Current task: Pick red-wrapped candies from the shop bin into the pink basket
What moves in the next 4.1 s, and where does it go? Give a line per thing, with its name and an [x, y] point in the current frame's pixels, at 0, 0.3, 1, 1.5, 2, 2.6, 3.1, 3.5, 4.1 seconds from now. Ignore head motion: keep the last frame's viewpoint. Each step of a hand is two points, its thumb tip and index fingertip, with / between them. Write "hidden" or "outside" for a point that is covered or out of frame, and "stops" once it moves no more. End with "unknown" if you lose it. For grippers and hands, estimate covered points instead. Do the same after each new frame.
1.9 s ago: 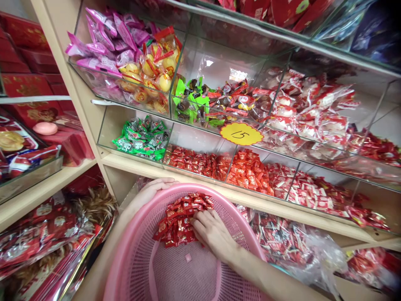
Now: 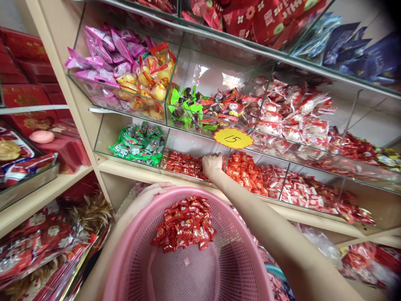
red-wrapped candy: hidden hidden hidden hidden hidden hidden hidden [202, 164] [209, 223]
right hand: [204, 164]/[205, 165] [208, 161]/[207, 164] [214, 243]/[212, 249] [210, 243]/[211, 250] [211, 237]/[212, 245] [207, 184]/[207, 186] [204, 169]/[201, 171] [204, 165]/[203, 166] [215, 230]/[213, 234]

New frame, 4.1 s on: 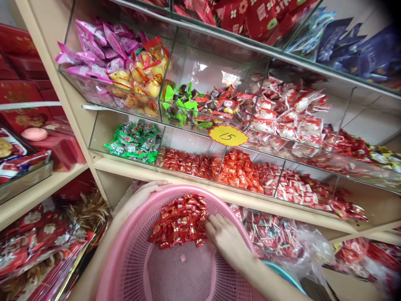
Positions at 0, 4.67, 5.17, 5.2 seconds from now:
pink plastic basket: [180, 253] [210, 250] [212, 253] [212, 253]
left hand: [162, 189]/[167, 183] [196, 209]/[208, 192] stops

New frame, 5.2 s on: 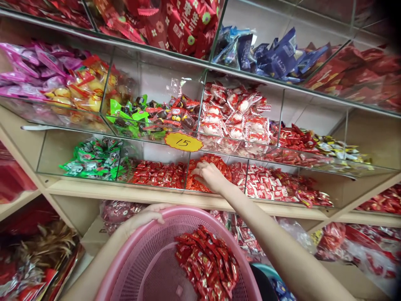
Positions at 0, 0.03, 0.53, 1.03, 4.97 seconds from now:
pink plastic basket: [178, 273] [178, 273] [176, 281] [174, 284] hidden
orange-red wrapped candy: hidden hidden [210, 182] [163, 252] hidden
right hand: [196, 177]/[194, 177] [196, 177]/[194, 178] [206, 181]/[206, 185] [168, 246]/[170, 251] [219, 176]/[217, 175]

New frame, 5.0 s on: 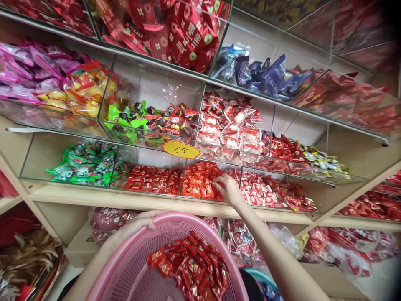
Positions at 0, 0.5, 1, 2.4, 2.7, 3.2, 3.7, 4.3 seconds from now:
pink plastic basket: hidden hidden [165, 291] [167, 277] [167, 277] [167, 285] [164, 295] [164, 296]
orange-red wrapped candy: [214, 184] [214, 183] [160, 238] hidden hidden hidden hidden hidden
orange-red wrapped candy: hidden hidden hidden hidden [223, 182] [223, 178] [164, 238] [162, 270]
right hand: [215, 182]/[212, 182] [214, 181]/[211, 182] [167, 229]/[167, 234] [224, 180]/[222, 180] [223, 181]/[221, 182] [226, 176]/[224, 176] [177, 234]/[176, 238] [166, 278]/[164, 275]

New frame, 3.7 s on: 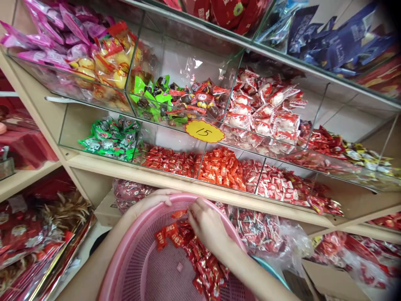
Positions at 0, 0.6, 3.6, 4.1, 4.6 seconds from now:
pink plastic basket: [177, 260] [177, 261] hidden hidden [183, 253]
orange-red wrapped candy: [179, 214] [175, 240] hidden hidden hidden
right hand: [191, 212]/[190, 216] [178, 247]/[176, 244] [229, 154]/[226, 153] [236, 153]/[235, 154] [226, 201]/[224, 203]

